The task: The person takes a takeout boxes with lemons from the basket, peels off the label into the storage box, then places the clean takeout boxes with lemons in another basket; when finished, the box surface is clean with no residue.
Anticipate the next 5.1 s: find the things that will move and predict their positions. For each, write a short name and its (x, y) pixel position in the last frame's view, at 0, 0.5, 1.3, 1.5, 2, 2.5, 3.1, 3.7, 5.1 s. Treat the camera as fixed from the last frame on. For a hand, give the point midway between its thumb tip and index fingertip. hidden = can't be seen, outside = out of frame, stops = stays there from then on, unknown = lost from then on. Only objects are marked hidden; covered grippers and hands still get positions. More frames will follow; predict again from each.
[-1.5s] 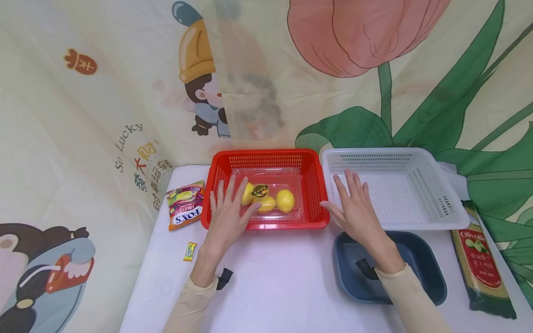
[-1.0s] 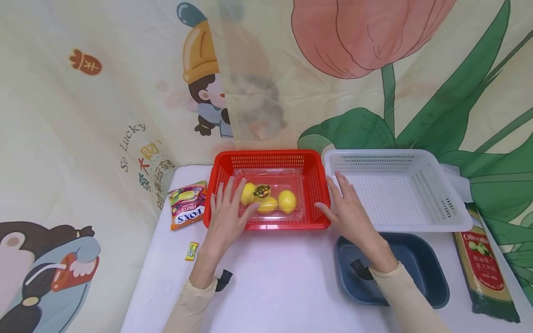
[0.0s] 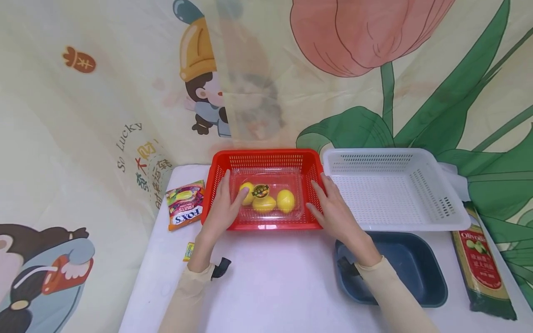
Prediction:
clear plastic takeout box with lemons: (267, 193) (267, 193) (267, 193) (267, 193) (267, 193) (267, 193) (266, 193) (262, 186) (254, 201)
round black and gold label sticker: (261, 191) (261, 191) (261, 191) (261, 191) (261, 191) (261, 191) (261, 189) (256, 183) (245, 200)
left hand: (236, 181) (235, 175) (236, 181) (239, 185) (239, 186) (234, 180) (235, 174) (228, 169) (214, 178)

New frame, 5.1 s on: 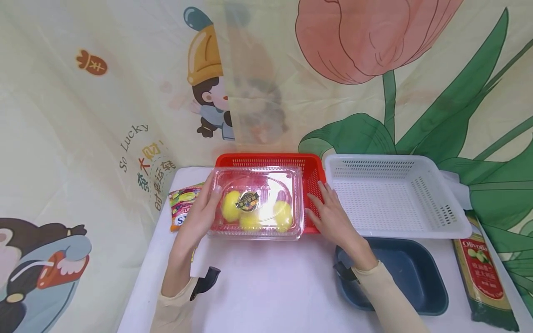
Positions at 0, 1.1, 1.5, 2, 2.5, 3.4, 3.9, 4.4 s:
clear plastic takeout box with lemons: (257, 203) (258, 248) (256, 265) (258, 283) stops
round black and gold label sticker: (247, 201) (247, 248) (245, 267) (249, 282) (255, 282) stops
left hand: (217, 179) (215, 218) (213, 236) (218, 252) (225, 254) stops
right hand: (306, 205) (307, 205) (306, 205) (306, 205) (307, 205) (306, 205) (306, 204) (284, 215)

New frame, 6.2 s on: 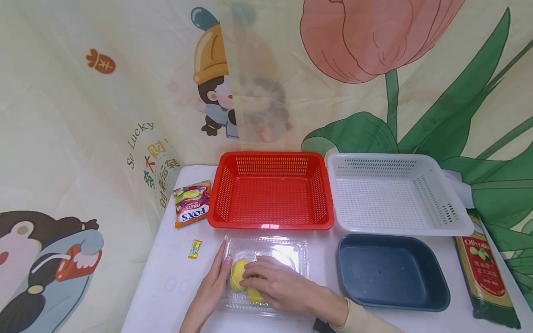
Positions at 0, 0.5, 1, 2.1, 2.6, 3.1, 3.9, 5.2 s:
round black and gold label sticker: hidden hidden hidden (284, 251) (322, 236) (345, 236) (373, 250) (372, 265)
right hand: (245, 291) (245, 290) (247, 285) (283, 249) (323, 232) (348, 229) (378, 242) (375, 259)

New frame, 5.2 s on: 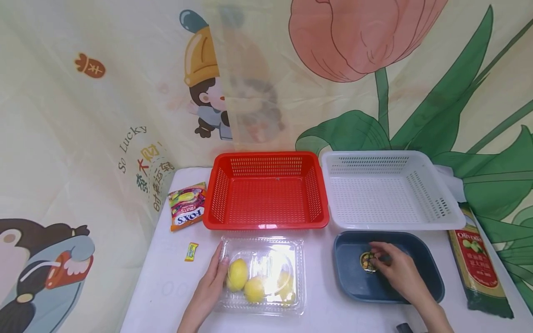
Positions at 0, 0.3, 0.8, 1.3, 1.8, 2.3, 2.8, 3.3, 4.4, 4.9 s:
right hand: (370, 256) (370, 256) (368, 256) (368, 255) (368, 250) (386, 225) (410, 203) (432, 183) (435, 186) (436, 188)

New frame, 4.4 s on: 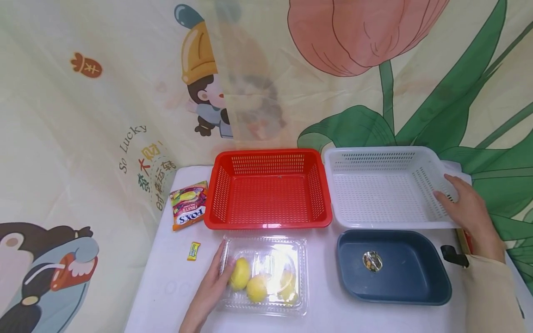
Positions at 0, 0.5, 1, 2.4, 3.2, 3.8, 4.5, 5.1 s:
clear plastic takeout box with lemons: hidden (264, 275) (266, 275) (266, 273) (277, 233) (308, 200) (360, 184) (389, 177)

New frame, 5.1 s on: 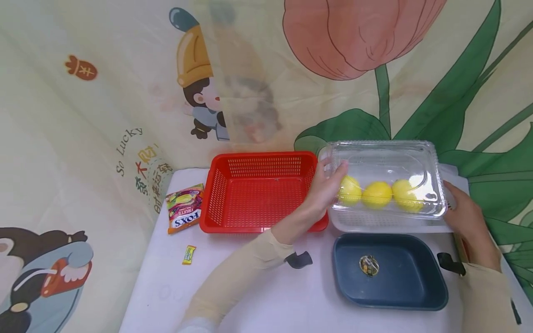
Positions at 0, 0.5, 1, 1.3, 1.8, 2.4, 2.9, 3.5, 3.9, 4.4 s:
clear plastic takeout box with lemons: (385, 180) (391, 181) (391, 180) (390, 182) (390, 184) (383, 187) stops
left hand: (339, 159) (349, 163) (350, 164) (350, 166) (352, 170) (350, 174) (350, 175) (350, 178) stops

